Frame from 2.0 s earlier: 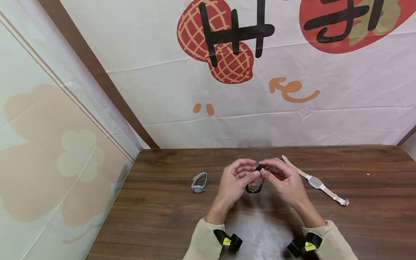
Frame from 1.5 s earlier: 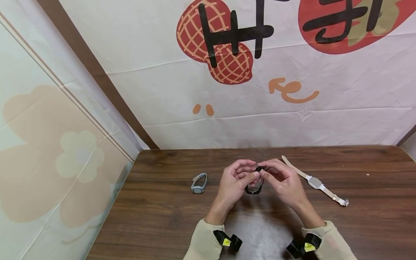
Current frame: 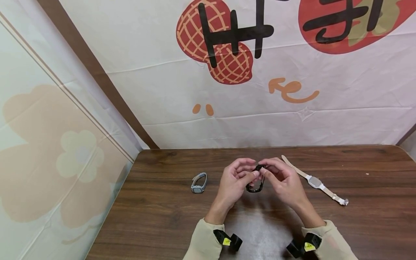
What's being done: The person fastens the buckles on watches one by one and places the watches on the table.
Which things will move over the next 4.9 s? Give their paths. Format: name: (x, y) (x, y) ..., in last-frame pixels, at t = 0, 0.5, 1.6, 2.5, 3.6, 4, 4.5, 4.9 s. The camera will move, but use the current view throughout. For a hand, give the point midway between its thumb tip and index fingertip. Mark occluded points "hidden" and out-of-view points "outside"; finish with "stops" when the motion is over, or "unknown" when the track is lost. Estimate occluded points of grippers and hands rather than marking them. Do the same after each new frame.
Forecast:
left hand: (249, 168) (247, 166) (247, 167) (247, 167) (244, 170) (241, 169) (239, 169) (238, 170)

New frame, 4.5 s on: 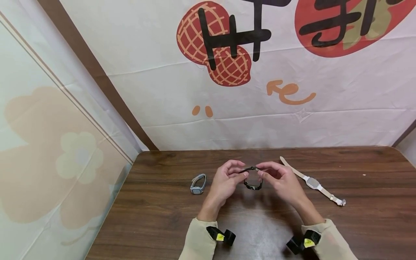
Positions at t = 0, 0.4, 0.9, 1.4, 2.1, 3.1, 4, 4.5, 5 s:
right hand: (249, 170) (247, 171) (247, 172) (248, 174) (248, 176) (248, 173) (248, 174) (248, 174) (260, 171)

